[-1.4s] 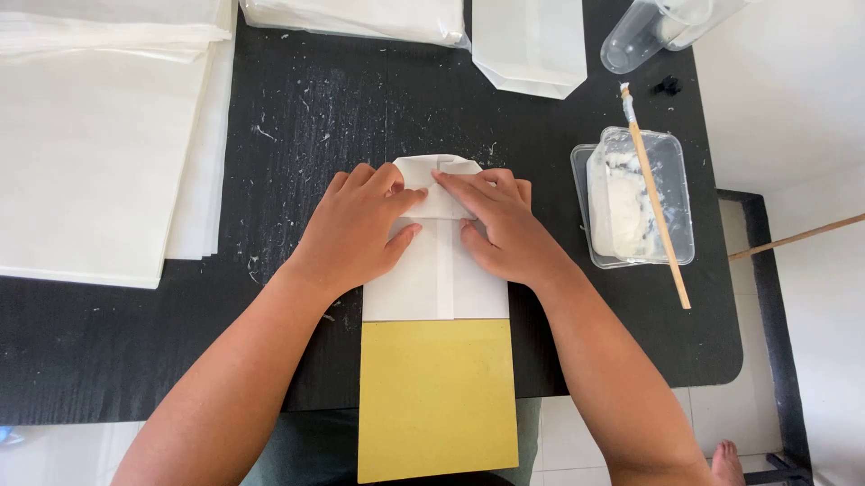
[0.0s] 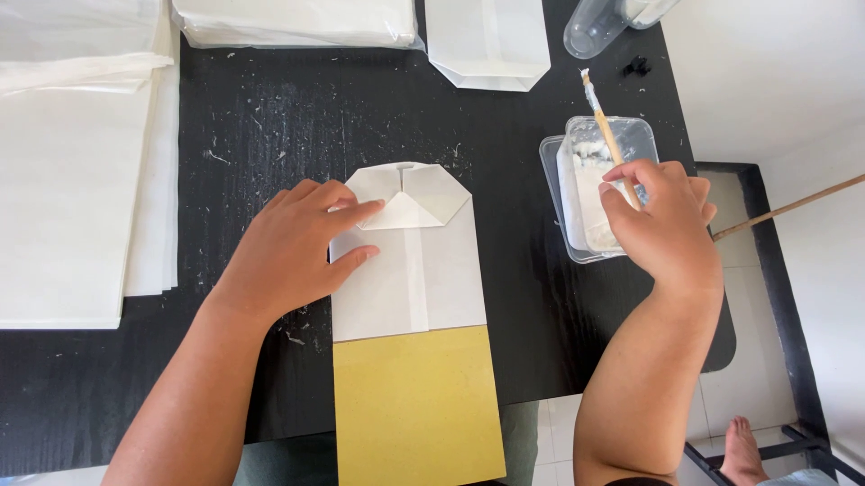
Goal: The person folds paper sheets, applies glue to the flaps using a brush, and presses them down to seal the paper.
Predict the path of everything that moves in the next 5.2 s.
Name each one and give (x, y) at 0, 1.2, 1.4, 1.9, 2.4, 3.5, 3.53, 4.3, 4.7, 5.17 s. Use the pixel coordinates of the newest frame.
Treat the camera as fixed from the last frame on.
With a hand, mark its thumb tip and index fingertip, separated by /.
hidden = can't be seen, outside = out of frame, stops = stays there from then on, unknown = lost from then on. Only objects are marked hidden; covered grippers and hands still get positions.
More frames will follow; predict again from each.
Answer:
wooden-handled glue brush: (620, 165) outside (776, 120) (754, 122) (787, 138) (570, 172) (566, 163) (528, 153) (528, 157) (540, 153)
white paper bag with yellow card insert: (409, 313) (419, 305) (417, 306) (414, 308) (415, 330) (427, 336) stops
left hand: (368, 249)/(376, 208) (378, 230)/(378, 197) (376, 231)/(373, 177) (381, 234)/(387, 186) (390, 262)/(383, 198) (469, 301)/(456, 210) (469, 300)/(456, 209) (467, 299)/(457, 219) stops
right hand: (618, 193)/(601, 191) (835, 142)/(799, 136) (754, 120)/(726, 135) (734, 116)/(713, 134) (769, 131)/(754, 128) (496, 172)/(518, 157) (483, 167)/(500, 157) (439, 180)/(447, 168) (437, 182)/(445, 167) (446, 176)/(455, 162)

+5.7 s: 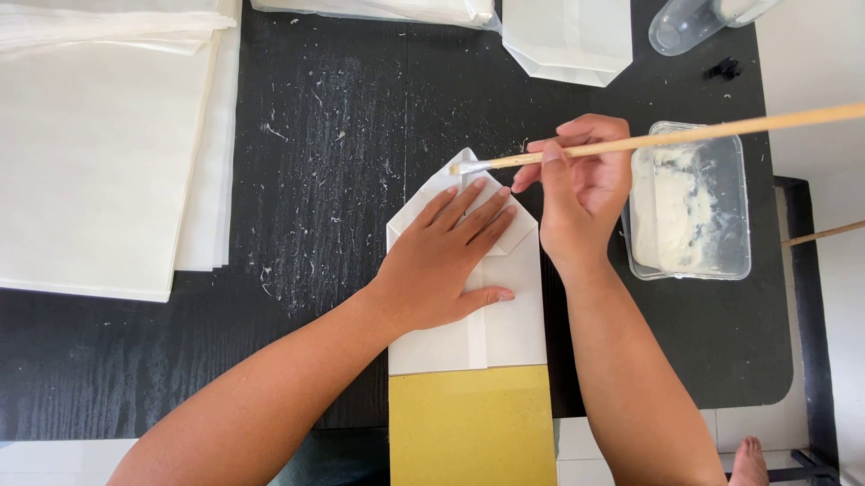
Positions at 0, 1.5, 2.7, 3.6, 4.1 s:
wooden-handled glue brush: (658, 139) (658, 169) (672, 157) (650, 187) (664, 169)
left hand: (516, 297)/(510, 212) (514, 299)/(508, 211) (513, 282)/(496, 202) stops
right hand: (554, 146)/(570, 136) (528, 153)/(541, 139) (552, 151)/(575, 124) (533, 166)/(547, 145) (542, 161)/(559, 144)

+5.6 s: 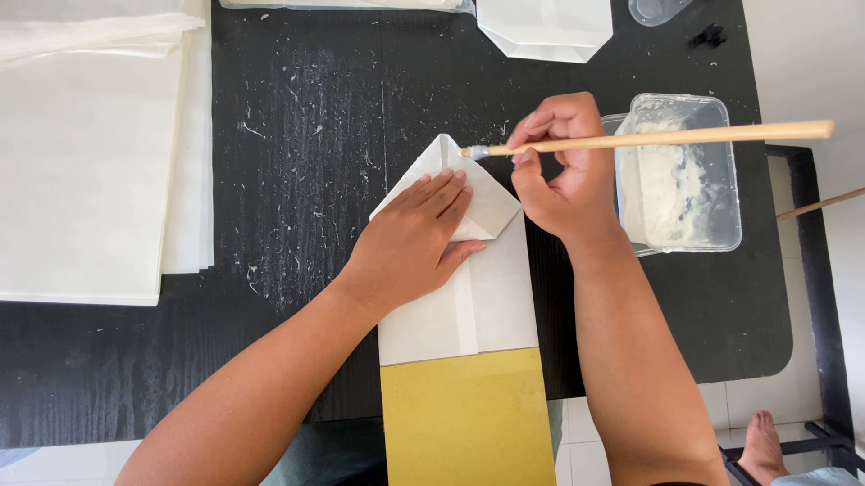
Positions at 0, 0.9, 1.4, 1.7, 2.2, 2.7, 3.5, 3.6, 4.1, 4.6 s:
wooden-handled glue brush: (646, 139) (660, 143) (668, 139) (623, 145) (828, 126) (851, 92) outside (846, 115) (637, 119) (646, 118)
left hand: (483, 243)/(470, 190) (482, 246)/(470, 189) (480, 246)/(470, 190) (480, 247)/(471, 190) (474, 249)/(467, 186) (471, 247)/(467, 184) (470, 249)/(465, 185) (470, 251)/(465, 186) stops
right hand: (522, 148)/(534, 128) (527, 154)/(535, 139) (536, 153)/(545, 138) (512, 141)/(521, 130) (828, 127)/(858, 85) (775, 114)/(785, 93) (835, 111)/(858, 88) (813, 115)/(836, 84) (533, 127)/(543, 109) (535, 134)/(542, 111)

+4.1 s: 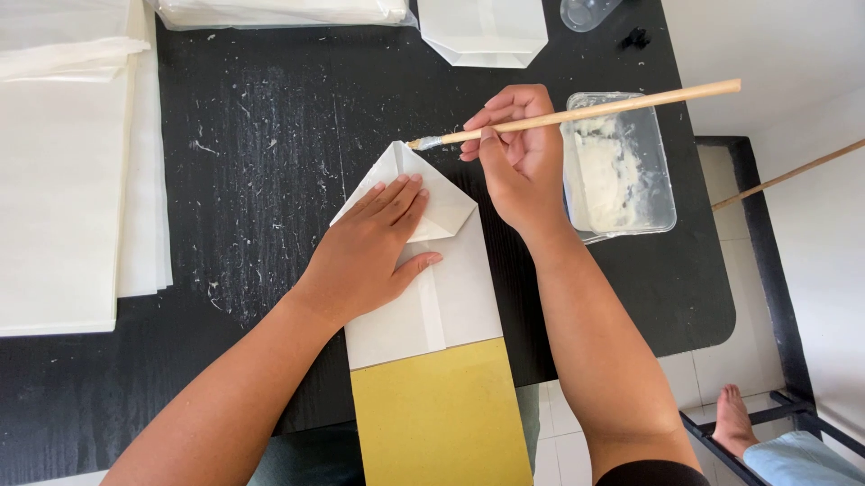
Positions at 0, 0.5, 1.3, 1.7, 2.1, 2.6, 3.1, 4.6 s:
wooden-handled glue brush: (574, 115) (582, 113) (590, 127) (580, 136) (567, 135) (574, 124) (581, 127) (558, 220)
left hand: (437, 255)/(426, 192) (437, 257)/(426, 191) (436, 255)/(425, 192) (437, 256)/(425, 198) (436, 257)/(426, 197) (436, 256)/(426, 198) (435, 256)/(427, 197) (421, 247)/(423, 215)
right hand: (484, 127)/(490, 110) (486, 134)/(489, 112) (484, 136)/(492, 122) (483, 144)/(486, 123) (471, 139)/(478, 125) (472, 149)/(474, 130) (478, 149)/(482, 127) (487, 202)/(499, 194)

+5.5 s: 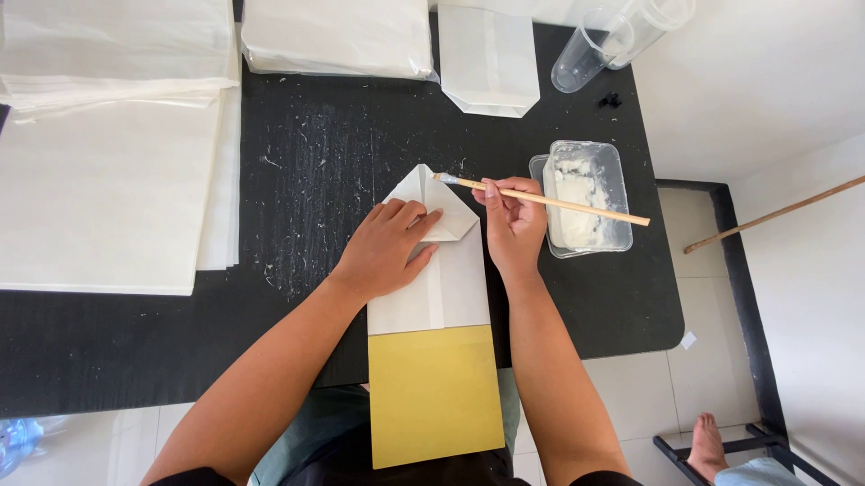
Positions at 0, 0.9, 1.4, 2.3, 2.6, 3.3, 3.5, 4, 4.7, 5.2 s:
wooden-handled glue brush: (542, 200) (549, 203) (542, 214) (550, 221) (525, 212) (594, 263) (681, 239) (658, 184) (618, 191) (627, 219)
left hand: (433, 247)/(438, 219) (432, 249)/(437, 218) (433, 248)/(439, 211) (432, 250)/(438, 213) (432, 250)/(438, 213) (435, 247)/(440, 194) (436, 242)/(439, 185) (430, 233)/(443, 189) (428, 229)/(430, 178) (424, 226)/(401, 168)
right hand: (491, 185)/(497, 186) (498, 187)/(510, 187) (490, 199)/(502, 195) (497, 204)/(502, 199) (479, 196)/(483, 192) (585, 224)/(560, 209) (623, 265)/(610, 243) (644, 230)/(633, 217) (599, 214)/(600, 193) (528, 207)/(533, 188)

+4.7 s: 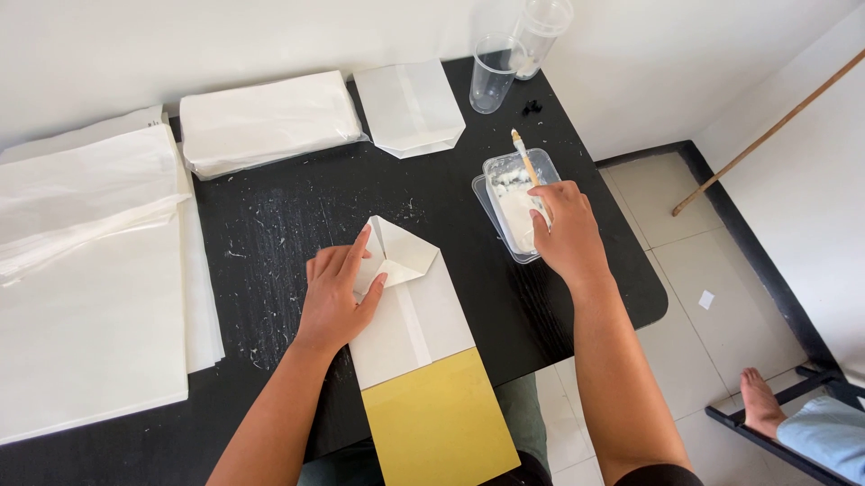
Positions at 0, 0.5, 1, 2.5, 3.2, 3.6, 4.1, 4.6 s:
wooden-handled glue brush: (539, 192) (542, 219) stops
white paper bag with yellow card insert: (414, 348) (416, 346) (411, 354) (399, 368) stops
left hand: (380, 276)/(367, 230) (379, 273)/(342, 227) (381, 274)/(340, 229) (356, 266)/(345, 215) (373, 265)/(369, 230) (359, 254)/(359, 225) (352, 252)/(353, 221) (360, 256)/(354, 222)
right hand: (535, 215)/(530, 196) (459, 230)/(457, 213) (382, 266)/(415, 235) (371, 276)/(390, 222) (392, 262)/(396, 214) (388, 267)/(390, 220) stops

